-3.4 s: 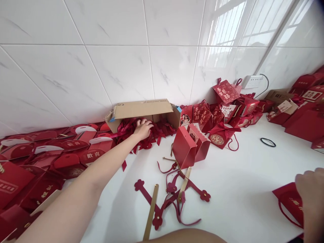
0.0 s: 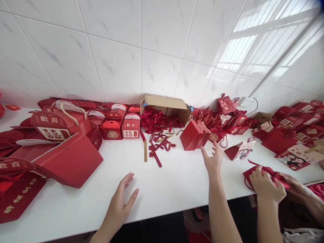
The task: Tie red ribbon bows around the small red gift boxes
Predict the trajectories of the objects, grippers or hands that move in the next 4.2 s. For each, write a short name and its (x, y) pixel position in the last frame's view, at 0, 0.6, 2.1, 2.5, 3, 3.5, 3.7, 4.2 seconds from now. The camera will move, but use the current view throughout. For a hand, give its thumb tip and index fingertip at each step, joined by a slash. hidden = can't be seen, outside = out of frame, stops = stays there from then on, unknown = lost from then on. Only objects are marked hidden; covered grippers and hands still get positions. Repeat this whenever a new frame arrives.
plain red gift box: (190, 136) (185, 157) (135, 214) (136, 190) (138, 176) (130, 181) stops
red flower-tipped handle strap: hidden hidden (153, 149) (161, 146) (176, 211) outside outside (149, 230)
left hand: (136, 187)/(133, 174) (136, 189)/(133, 176) (125, 207)/(125, 208) (128, 182)/(127, 181) (143, 186)/(149, 184) (144, 212)/(156, 213) (139, 214)/(148, 218) (127, 208)/(132, 211)

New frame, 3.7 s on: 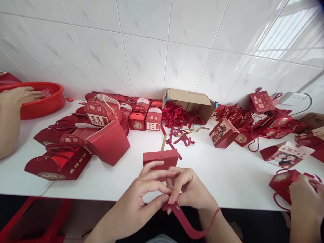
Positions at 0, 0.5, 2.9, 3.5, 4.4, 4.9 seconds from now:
plain red gift box: (160, 162) (160, 162) (160, 162) (160, 162) (158, 167) (156, 170)
red flower-tipped handle strap: (188, 227) (175, 208) (175, 204) (162, 188) (163, 187) (165, 195)
left hand: (166, 193)/(174, 199) (155, 186)/(159, 189) (94, 196)/(96, 186) (156, 160)/(158, 151) (154, 163)/(159, 164) (155, 173)/(165, 162)
right hand: (166, 209)/(168, 200) (162, 199)/(158, 190) (173, 172)/(171, 173) (165, 165)/(162, 164) (164, 167)/(160, 166) (164, 172)/(160, 173)

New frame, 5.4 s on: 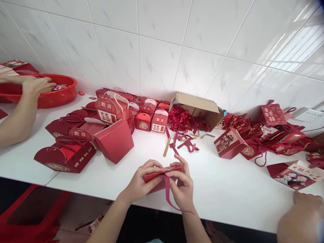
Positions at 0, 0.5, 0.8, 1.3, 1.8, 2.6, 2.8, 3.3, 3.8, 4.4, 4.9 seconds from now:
plain red gift box: (162, 178) (171, 176) (175, 179) (178, 180) (181, 180) (180, 182) (179, 181) (179, 184) (175, 189) (181, 194) (279, 158)
red flower-tipped handle strap: (169, 198) (189, 190) (191, 199) (182, 214) (176, 204) (180, 219) (178, 220) (183, 223) (177, 208) (192, 178) (309, 152)
left hand: (162, 177)/(169, 172) (165, 186)/(158, 183) (173, 195)/(196, 204) (164, 185)/(184, 181) (163, 186)/(177, 177) (163, 199)/(177, 191) (159, 196)/(172, 191) (165, 205)/(173, 198) (160, 193)/(169, 195) (172, 185)/(175, 176) (161, 178)/(158, 159)
right hand: (168, 177)/(165, 177) (175, 175)/(181, 173) (176, 180)/(178, 181) (176, 189)/(181, 191) (175, 189)/(180, 191) (176, 191)/(183, 193) (175, 194)/(183, 197) (179, 201)/(187, 205) (174, 198)/(185, 204) (177, 203)/(185, 180) (254, 155)/(286, 157)

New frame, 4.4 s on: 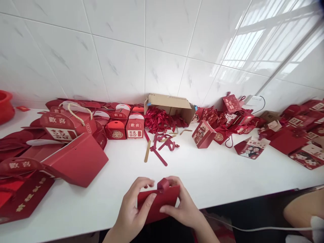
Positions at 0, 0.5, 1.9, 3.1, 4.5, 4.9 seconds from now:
plain red gift box: (157, 203) (233, 144) (244, 149) stops
red gift box with illustrated front: (204, 135) (204, 135) (148, 208) (150, 211) (154, 193) (154, 193)
red flower-tipped handle strap: (163, 184) (248, 134) (258, 138) stops
red flower-tipped handle strap: hidden hidden (171, 146) (173, 146) outside outside
left hand: (152, 195)/(153, 184) (140, 190)/(134, 171) (142, 197)/(141, 202) (142, 201)/(141, 206) (149, 223)/(156, 229) (142, 236)/outside
right hand: (159, 211)/(165, 184) (221, 143)/(242, 139) (167, 195)/(160, 193) (176, 144)/(177, 143) (160, 233)/outside outside

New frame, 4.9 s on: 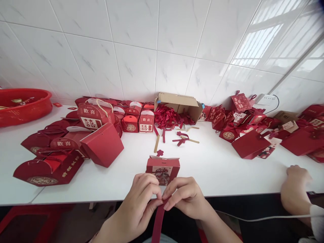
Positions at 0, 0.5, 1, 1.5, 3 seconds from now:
red gift box with illustrated front: (163, 171) (163, 171) (165, 171) (165, 174) (170, 179)
red flower-tipped handle strap: (158, 221) (168, 224) (154, 194) (153, 187) (157, 187)
left hand: (154, 197)/(159, 202) (150, 184)/(144, 173) (161, 164)/(157, 149) (162, 165)/(165, 167) (152, 177)/(162, 168)
right hand: (166, 204)/(164, 212) (176, 203)/(174, 208) (170, 175)/(169, 177) (169, 171)/(168, 170) (175, 187)/(181, 183)

